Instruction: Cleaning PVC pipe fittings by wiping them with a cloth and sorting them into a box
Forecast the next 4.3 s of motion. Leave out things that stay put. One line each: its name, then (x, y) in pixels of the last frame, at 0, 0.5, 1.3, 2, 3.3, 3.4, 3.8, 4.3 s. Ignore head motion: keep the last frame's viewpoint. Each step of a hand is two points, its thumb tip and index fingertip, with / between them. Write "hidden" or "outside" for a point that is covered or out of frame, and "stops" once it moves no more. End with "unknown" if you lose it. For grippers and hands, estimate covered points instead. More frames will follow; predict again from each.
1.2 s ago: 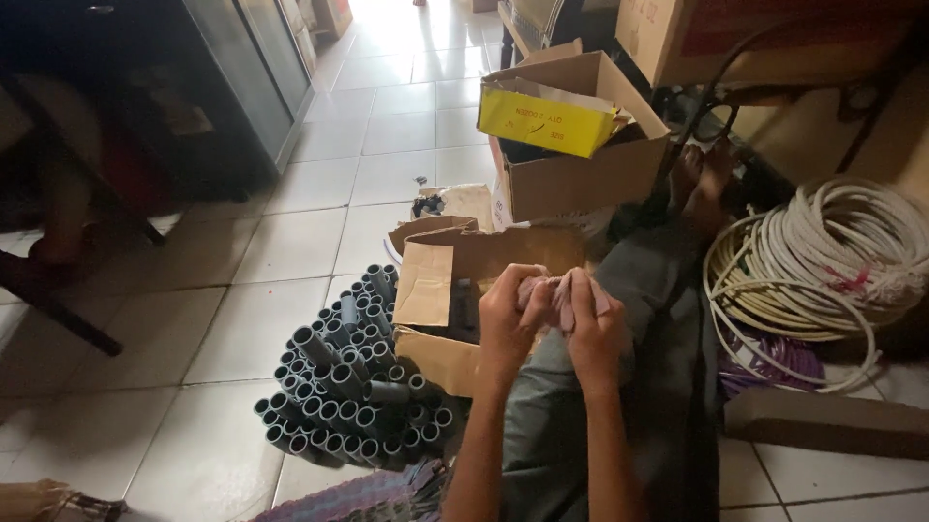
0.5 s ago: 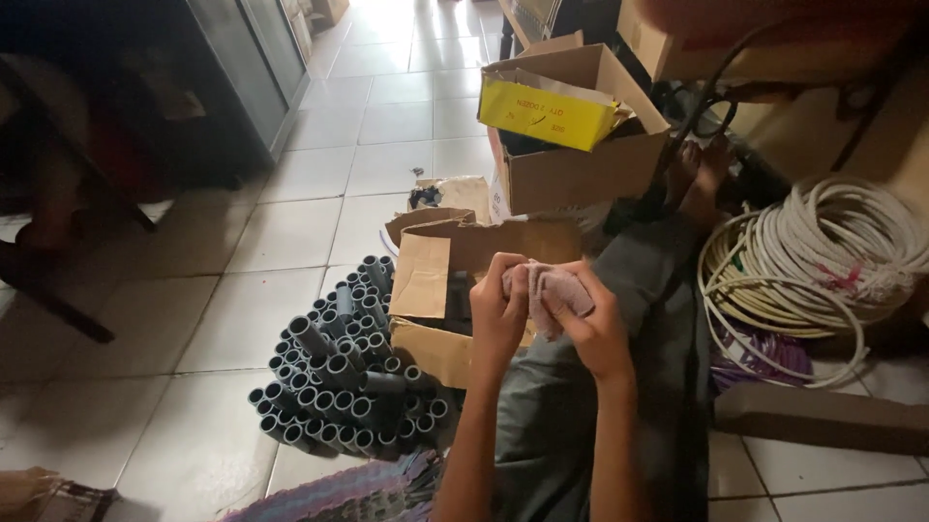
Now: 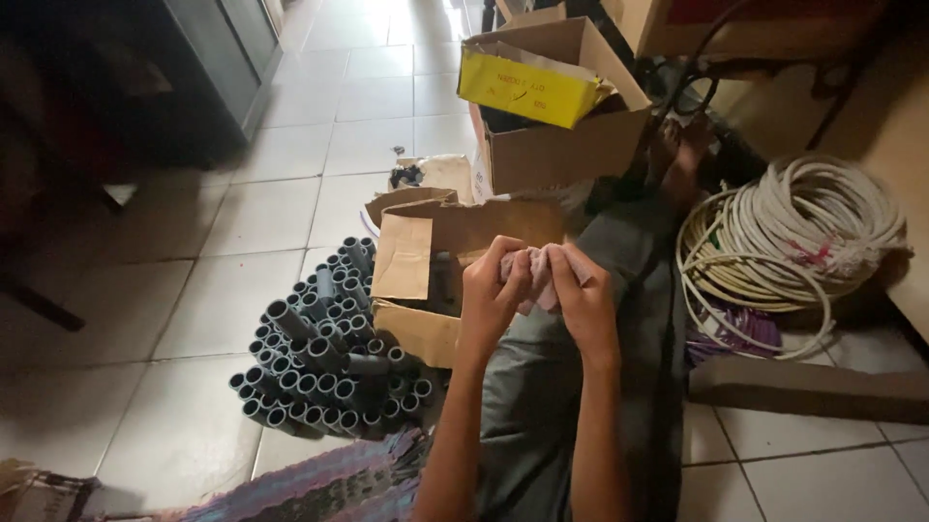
pink cloth: (534, 276) (520, 273) (523, 258) (526, 234) (482, 254) (495, 249) (513, 263) (510, 274)
gray PVC pipe fitting: hidden hidden hidden hidden (575, 243) (567, 263) (581, 260) (570, 267)
left hand: (523, 253)/(526, 251) (494, 240)/(504, 241) (489, 241)/(480, 215) (501, 248)/(480, 211) (478, 245)/(478, 239) (484, 242)/(482, 247) (504, 255)/(503, 241) (534, 272)/(530, 257)
right hand: (551, 245)/(549, 287) (520, 265)/(527, 260) (554, 253)/(557, 233) (569, 254)/(559, 239) (595, 254)/(599, 240) (592, 263)/(588, 248) (594, 254)/(596, 241) (580, 262)/(581, 245)

